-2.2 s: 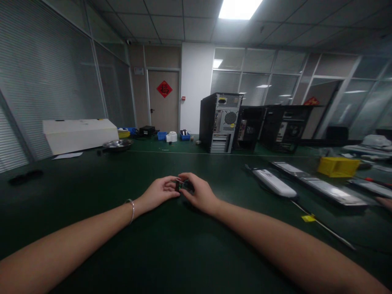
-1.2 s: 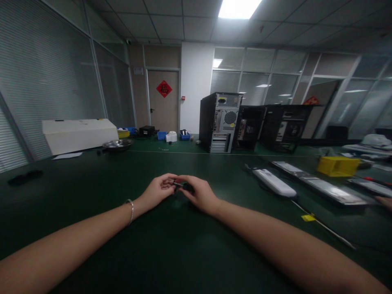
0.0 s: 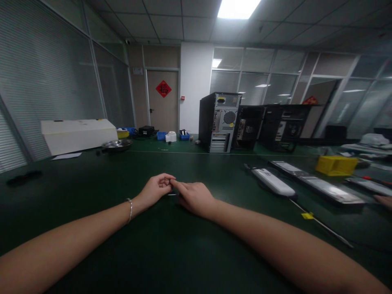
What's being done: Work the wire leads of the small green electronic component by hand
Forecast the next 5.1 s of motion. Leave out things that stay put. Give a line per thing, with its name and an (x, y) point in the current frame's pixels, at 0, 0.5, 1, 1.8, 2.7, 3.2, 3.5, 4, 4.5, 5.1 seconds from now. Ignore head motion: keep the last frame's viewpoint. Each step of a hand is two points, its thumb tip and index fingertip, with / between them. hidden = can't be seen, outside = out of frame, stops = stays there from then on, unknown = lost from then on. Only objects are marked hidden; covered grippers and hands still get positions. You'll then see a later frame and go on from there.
small dark-handled screwdriver: (178, 194) (176, 200) (187, 183) (187, 181) (187, 184) stops
left hand: (175, 187)/(176, 179) (173, 187)/(177, 180) (175, 184)/(178, 177) (175, 184)/(178, 178) (176, 186)/(180, 180) (176, 187)/(180, 181) (177, 185)/(180, 179) (173, 178)/(176, 175) (177, 189)/(182, 176) (177, 188)/(180, 180)
right hand: (180, 199)/(171, 183) (179, 201)/(169, 184) (184, 187)/(178, 178) (182, 181)/(181, 184) (182, 185)/(181, 187) stops

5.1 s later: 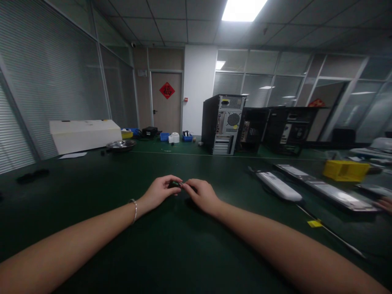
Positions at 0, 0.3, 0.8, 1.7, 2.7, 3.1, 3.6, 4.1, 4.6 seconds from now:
small green circuit board: (177, 185) (178, 184) (178, 184) (177, 182) (182, 198) (183, 197) (186, 183) (182, 187) (182, 184)
small black plastic housing: (177, 185) (178, 185) (179, 186) (179, 184) (178, 199) (178, 197) (180, 187) (179, 188) (180, 184)
left hand: (181, 190)/(183, 182) (180, 188)/(184, 181) (180, 189)/(183, 181) (180, 185)/(182, 179) (181, 188)/(184, 191) (181, 207)/(180, 195) (181, 196)/(183, 184) (183, 197)/(184, 186) (183, 190)/(186, 182)
right hand: (184, 186)/(183, 190) (186, 186)/(185, 190) (186, 186)/(185, 192) (186, 185)/(184, 190) (187, 188)/(185, 187) (186, 202)/(181, 191) (187, 190)/(185, 178) (186, 192)/(183, 182) (186, 191)/(182, 181)

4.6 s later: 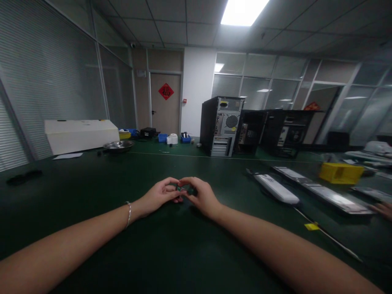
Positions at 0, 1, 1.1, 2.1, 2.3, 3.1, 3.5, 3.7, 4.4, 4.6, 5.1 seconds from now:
small dark-handled screwdriver: (189, 191) (185, 196) (185, 196) (188, 203) (187, 203) (188, 192) stops
left hand: (181, 193)/(183, 185) (177, 191)/(182, 184) (177, 192)/(182, 185) (177, 192)/(180, 185) (177, 191)/(180, 186) (177, 195)/(181, 188) (177, 195)/(182, 188) (178, 195)/(182, 188) (178, 194)/(182, 186) (176, 191)/(183, 184) (179, 201)/(181, 189)
right hand: (184, 194)/(180, 184) (186, 197)/(176, 192) (186, 197)/(176, 192) (182, 192)/(187, 197) (180, 199)/(185, 200) (183, 191)/(186, 196) (183, 191)/(186, 197) (183, 190)/(186, 197) (182, 195)/(181, 200) (184, 191)/(183, 195) (182, 195)/(181, 199)

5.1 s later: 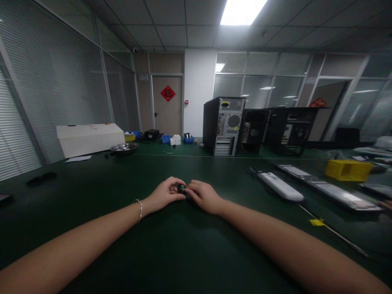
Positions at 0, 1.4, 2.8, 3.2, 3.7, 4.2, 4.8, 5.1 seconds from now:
small green circuit board: (182, 188) (181, 185) (186, 201) (185, 199) (186, 188) (185, 190) (184, 190) (182, 186)
left hand: (185, 198)/(186, 186) (183, 190)/(187, 184) (185, 203)/(183, 196) (184, 207)/(184, 196) (183, 199)/(186, 185) (184, 201)/(187, 187) (184, 197)/(187, 185) (182, 190)/(186, 181)
right hand: (187, 192)/(186, 196) (189, 189)/(188, 193) (191, 202)/(185, 194) (189, 204)/(186, 197) (187, 194)/(187, 187) (187, 196)/(187, 189) (186, 196)/(184, 189) (189, 198)/(182, 187)

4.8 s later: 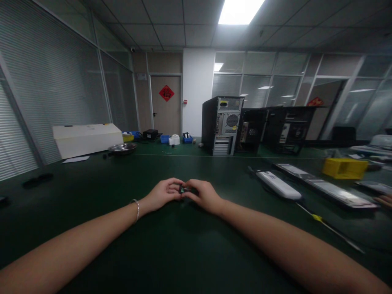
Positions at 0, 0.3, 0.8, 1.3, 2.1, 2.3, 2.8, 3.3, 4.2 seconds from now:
small green circuit board: (182, 189) (180, 185) (178, 187) (179, 187) (180, 187) (181, 187) (181, 187) (174, 182) (180, 185)
small black plastic housing: (181, 189) (180, 187) (178, 188) (179, 188) (180, 188) (181, 188) (181, 188) (173, 183) (180, 186)
left hand: (182, 197)/(186, 185) (181, 190)/(184, 181) (180, 191)/(184, 183) (180, 190)/(184, 183) (178, 186)/(184, 184) (180, 187)/(184, 185) (180, 188)/(183, 182) (176, 181)/(174, 176) (181, 188)/(186, 182)
right hand: (184, 196)/(183, 189) (188, 198)/(180, 186) (188, 199)/(180, 191) (187, 199)/(180, 191) (186, 188)/(189, 193) (187, 189)/(189, 193) (186, 189)/(188, 194) (186, 190)/(187, 195) (187, 187)/(190, 192)

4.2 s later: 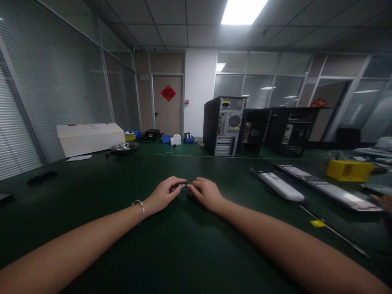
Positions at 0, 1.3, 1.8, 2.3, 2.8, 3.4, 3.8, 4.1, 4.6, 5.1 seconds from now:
small green circuit board: (183, 185) (184, 186) (185, 193) (186, 198) (186, 198) (188, 186) (186, 188) (185, 189) (183, 187) (181, 186)
small black plastic housing: (183, 186) (184, 188) (183, 193) (183, 198) (181, 197) (181, 187) stops
left hand: (183, 188)/(189, 182) (183, 189)/(187, 183) (184, 191)/(188, 191) (184, 193)/(190, 196) (186, 207)/(185, 195) (182, 196)/(186, 184) (184, 198)/(188, 186) (185, 199)/(188, 186) (184, 191)/(188, 183) (183, 192)/(186, 184)
right hand: (189, 187)/(192, 192) (189, 188)/(191, 195) (190, 184)/(192, 192) (190, 187)/(191, 192) (190, 201)/(187, 194) (190, 192)/(189, 187) (188, 192)/(187, 187) (187, 193)/(186, 188) (188, 193)/(183, 187) (189, 194)/(183, 191)

